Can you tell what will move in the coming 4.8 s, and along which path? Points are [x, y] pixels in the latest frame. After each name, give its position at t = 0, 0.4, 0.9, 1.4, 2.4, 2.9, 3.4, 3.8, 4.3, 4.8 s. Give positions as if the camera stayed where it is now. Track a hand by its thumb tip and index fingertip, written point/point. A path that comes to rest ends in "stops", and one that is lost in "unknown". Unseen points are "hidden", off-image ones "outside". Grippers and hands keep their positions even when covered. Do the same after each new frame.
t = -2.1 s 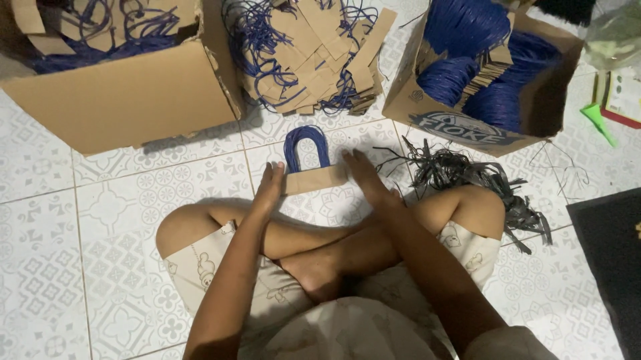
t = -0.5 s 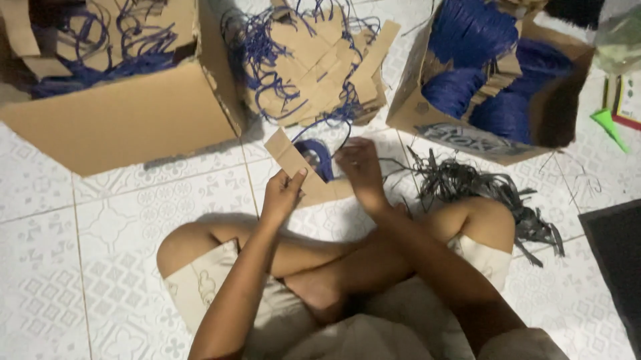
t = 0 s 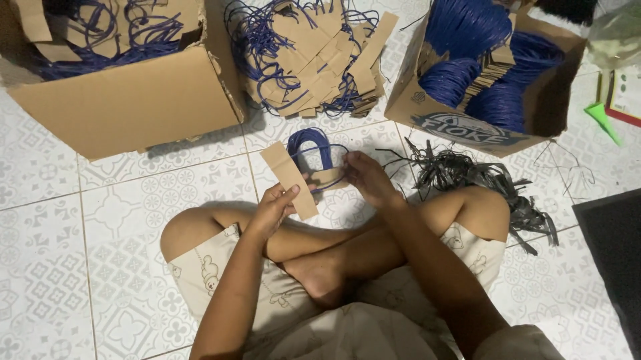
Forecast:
stack of blue cord bag handles with brown strips: [320, 174] [320, 174] [320, 174] [320, 174] [320, 174] [320, 174] [320, 174] [320, 174] [307, 172] [304, 170]
blue cord bag handle with brown strip: [290, 180] [288, 185] [287, 185] [285, 182] [285, 178] [309, 175] [305, 178] stops
left hand: [300, 185]/[307, 177] [288, 175]/[302, 172] [281, 176]/[299, 171] [281, 177]/[295, 171] [287, 166]/[286, 163] [317, 183]/[305, 154] [279, 176]/[273, 166] [277, 177]/[277, 171] [282, 177]/[280, 170] [288, 180]/[282, 170]
right hand: [349, 155]/[344, 157] [342, 157]/[342, 156] [343, 158]/[338, 157] [343, 160]/[339, 156] [341, 151]/[339, 145] [329, 176]/[333, 165] [328, 174]/[328, 166] [331, 171]/[335, 161] [334, 167]/[336, 159] [327, 171]/[331, 165]

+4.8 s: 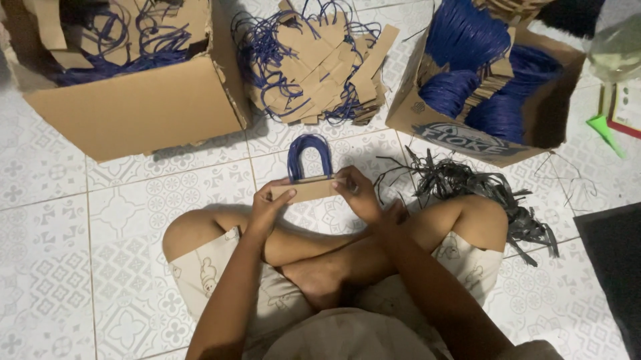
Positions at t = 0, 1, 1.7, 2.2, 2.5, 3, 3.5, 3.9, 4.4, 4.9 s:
left hand: [295, 189]/[288, 179] [301, 183]/[297, 176] [303, 186]/[299, 181] [298, 186]/[290, 174] [298, 196]/[294, 184] [298, 196]/[293, 183] [302, 207]/[300, 186] [301, 212]/[304, 184] stops
right hand: [333, 181]/[337, 175] [329, 166]/[329, 164] [339, 165]/[338, 163] [331, 189]/[334, 172] [331, 183]/[327, 181] [335, 180]/[334, 170] [335, 202]/[330, 180] [335, 202]/[331, 180] [336, 202]/[332, 181] [330, 205]/[332, 174]

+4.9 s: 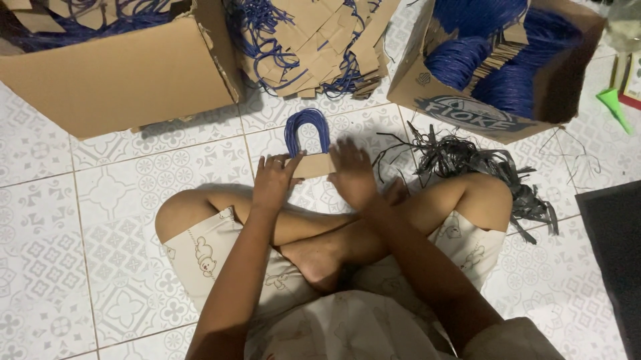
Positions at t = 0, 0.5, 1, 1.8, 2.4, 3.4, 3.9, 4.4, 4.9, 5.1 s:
left hand: [299, 181]/[302, 154] [299, 182]/[301, 160] [302, 181]/[300, 154] [299, 183]/[299, 154] [299, 184]/[299, 156] [264, 146]/[269, 154] [271, 145]/[268, 153] [270, 143]/[275, 155] [306, 185]/[280, 141] [295, 184]/[283, 157]
right hand: [329, 177]/[331, 145] [322, 188]/[316, 171] [324, 178]/[318, 152] [329, 177]/[316, 148] [330, 178]/[315, 149] [351, 124]/[349, 142] [347, 128]/[347, 147] [339, 129]/[346, 147] [330, 176]/[336, 131] [336, 178]/[332, 146]

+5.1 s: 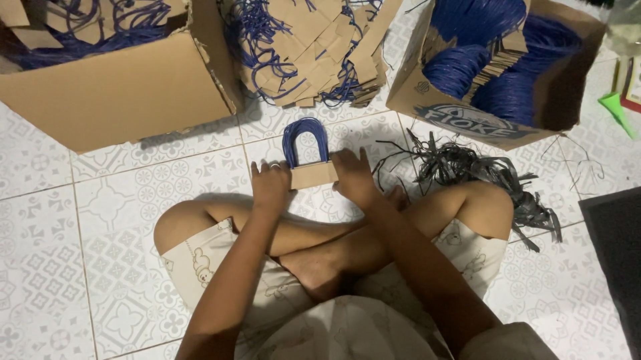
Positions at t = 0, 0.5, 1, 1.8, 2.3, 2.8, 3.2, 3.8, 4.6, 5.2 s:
blue cord bag handle with brown strip: hidden hidden hidden [315, 31] [315, 104] [316, 169] [313, 172] [312, 182] [309, 190] [308, 192]
left hand: [295, 194]/[282, 167] [311, 181]/[279, 153] [306, 94]/[301, 79] [293, 58]/[287, 50] [286, 109]/[287, 99] [289, 168]/[285, 156] [291, 174]/[281, 164] [282, 155]/[287, 147] [271, 135]/[286, 131] [318, 146]/[328, 136]
right hand: [336, 187]/[331, 155] [326, 175]/[333, 138] [324, 61]/[325, 48] [335, 13]/[336, 6] [336, 114]/[341, 68] [340, 180]/[342, 157] [336, 178]/[333, 157] [336, 188]/[332, 164] [334, 192]/[326, 169] [335, 196]/[330, 172]

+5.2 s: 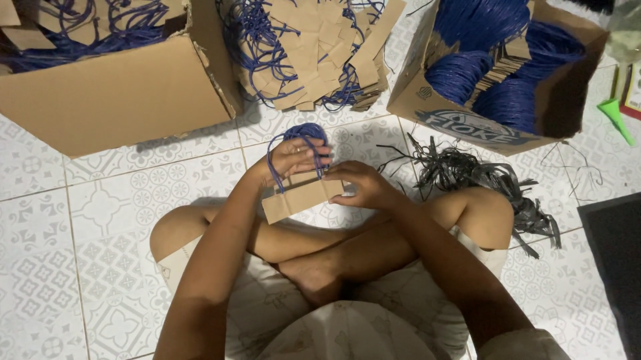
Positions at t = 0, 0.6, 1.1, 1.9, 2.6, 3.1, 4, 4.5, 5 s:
blue cord bag handle with brown strip: [302, 198] [299, 195] [305, 180] [304, 178] [308, 179] stops
left hand: [314, 152]/[323, 142] [312, 145]/[320, 139] [287, 186]/[272, 155] [286, 199]/[272, 172] [294, 200]/[278, 175] [291, 199]/[276, 172] [266, 159]/[268, 174] [279, 160]/[272, 172] [278, 161]/[269, 175]
right hand: [330, 202]/[325, 178] [328, 199]/[322, 176] [329, 188]/[326, 165] [327, 185]/[319, 163] [331, 191]/[324, 156] [327, 192]/[328, 163] [343, 140]/[344, 161] [332, 152]/[333, 167] [326, 150]/[335, 164]

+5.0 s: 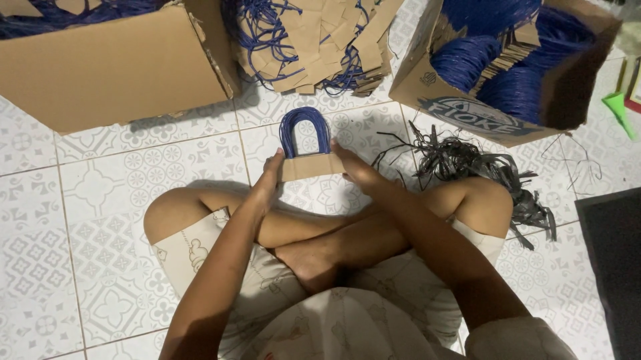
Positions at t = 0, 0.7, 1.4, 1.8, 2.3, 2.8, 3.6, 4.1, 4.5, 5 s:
left hand: [281, 143]/[270, 158] [299, 189]/[279, 149] [295, 182]/[277, 153] [293, 178]/[276, 151] [293, 176]/[278, 151] [293, 174]/[277, 152] [294, 179]/[276, 140] [289, 178]/[278, 154] stops
right hand: [330, 134]/[339, 149] [328, 177]/[328, 141] [330, 170]/[328, 151] [327, 180]/[331, 134] [316, 201]/[321, 153] [321, 194]/[322, 151] [327, 175]/[332, 135] [332, 173]/[330, 145] stops

